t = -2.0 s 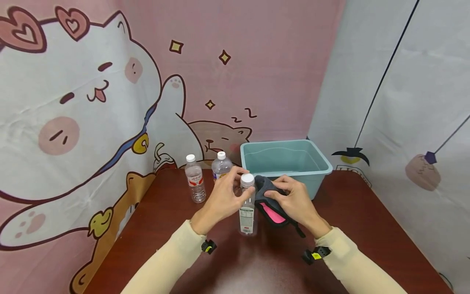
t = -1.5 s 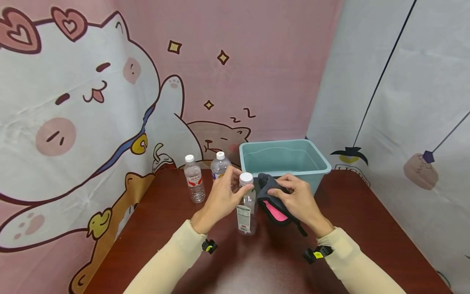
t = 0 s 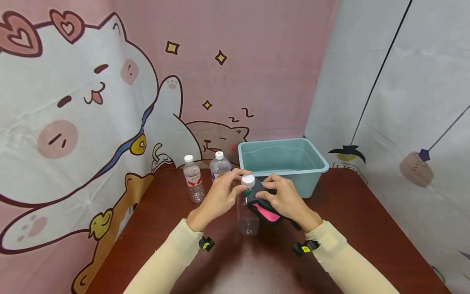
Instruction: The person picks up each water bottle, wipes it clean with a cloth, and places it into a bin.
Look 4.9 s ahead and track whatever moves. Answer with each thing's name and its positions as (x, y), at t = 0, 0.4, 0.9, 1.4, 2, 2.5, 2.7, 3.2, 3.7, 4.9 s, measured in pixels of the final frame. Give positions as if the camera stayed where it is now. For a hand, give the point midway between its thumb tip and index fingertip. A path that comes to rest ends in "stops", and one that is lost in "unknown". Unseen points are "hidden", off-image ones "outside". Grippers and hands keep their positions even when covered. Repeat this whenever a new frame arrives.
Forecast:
dark grey and pink cloth: (265, 203) (267, 204) (271, 213) (272, 226) (272, 230) (272, 225) (272, 219) (268, 206) (263, 201) (272, 221)
right hand: (261, 194) (262, 193) (268, 203) (265, 216) (264, 224) (265, 212) (265, 207) (262, 192) (259, 186) (265, 210)

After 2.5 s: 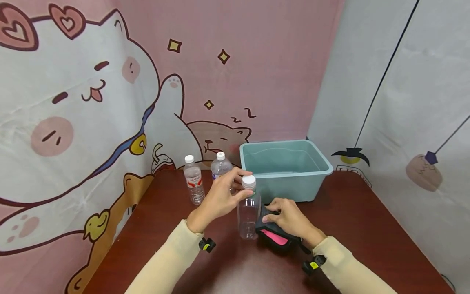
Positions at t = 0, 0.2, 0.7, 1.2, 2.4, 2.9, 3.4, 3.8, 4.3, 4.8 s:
dark grey and pink cloth: (275, 229) (274, 222) (271, 208) (266, 203) (274, 224) (274, 234) (275, 233) (274, 229) (274, 211) (268, 205)
right hand: (267, 215) (267, 209) (264, 194) (261, 188) (267, 212) (266, 227) (266, 226) (265, 216) (266, 199) (262, 189)

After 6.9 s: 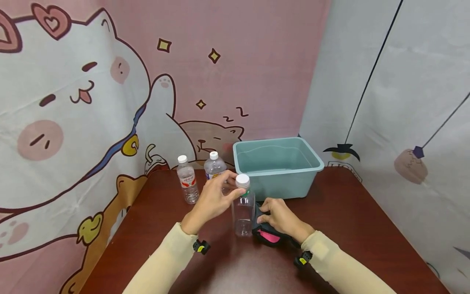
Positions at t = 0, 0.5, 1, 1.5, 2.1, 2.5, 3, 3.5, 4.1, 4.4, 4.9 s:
dark grey and pink cloth: (268, 228) (269, 232) (268, 231) (268, 223) (261, 205) (260, 200) (261, 196) (263, 197) (271, 199) (274, 201) (275, 203)
right hand: (260, 218) (261, 226) (261, 222) (262, 209) (256, 194) (256, 184) (257, 181) (260, 183) (270, 184) (273, 186) (274, 188)

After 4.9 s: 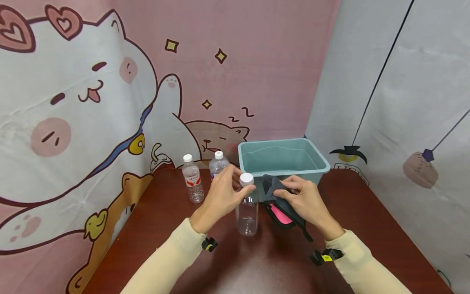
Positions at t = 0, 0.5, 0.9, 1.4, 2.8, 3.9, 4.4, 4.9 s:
dark grey and pink cloth: (280, 203) (278, 203) (272, 200) (264, 201) (260, 210) (272, 233) (272, 235) (272, 229)
right hand: (279, 189) (276, 189) (271, 185) (261, 182) (261, 195) (267, 224) (267, 226) (266, 215)

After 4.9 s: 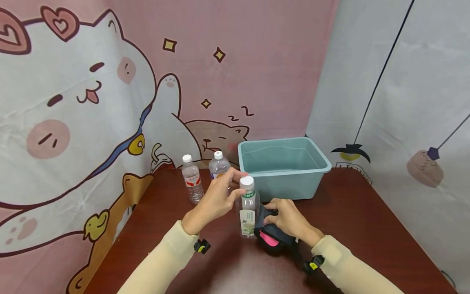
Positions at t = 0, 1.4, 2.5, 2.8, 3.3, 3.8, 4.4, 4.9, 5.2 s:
dark grey and pink cloth: (272, 229) (262, 207) (272, 225) (273, 232) (273, 237) (273, 236) (272, 223) (264, 209) (261, 205)
right hand: (266, 216) (259, 190) (267, 211) (267, 220) (269, 227) (267, 223) (268, 208) (262, 193) (260, 187)

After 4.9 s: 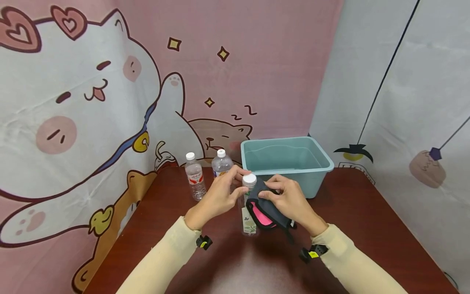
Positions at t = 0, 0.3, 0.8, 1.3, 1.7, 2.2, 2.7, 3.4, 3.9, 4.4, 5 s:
dark grey and pink cloth: (265, 207) (263, 203) (263, 203) (271, 210) (274, 224) (275, 235) (275, 234) (274, 224) (272, 212) (263, 205) (263, 204)
right hand: (264, 191) (262, 186) (262, 189) (268, 198) (270, 217) (271, 222) (269, 222) (269, 209) (268, 199) (262, 186) (264, 186)

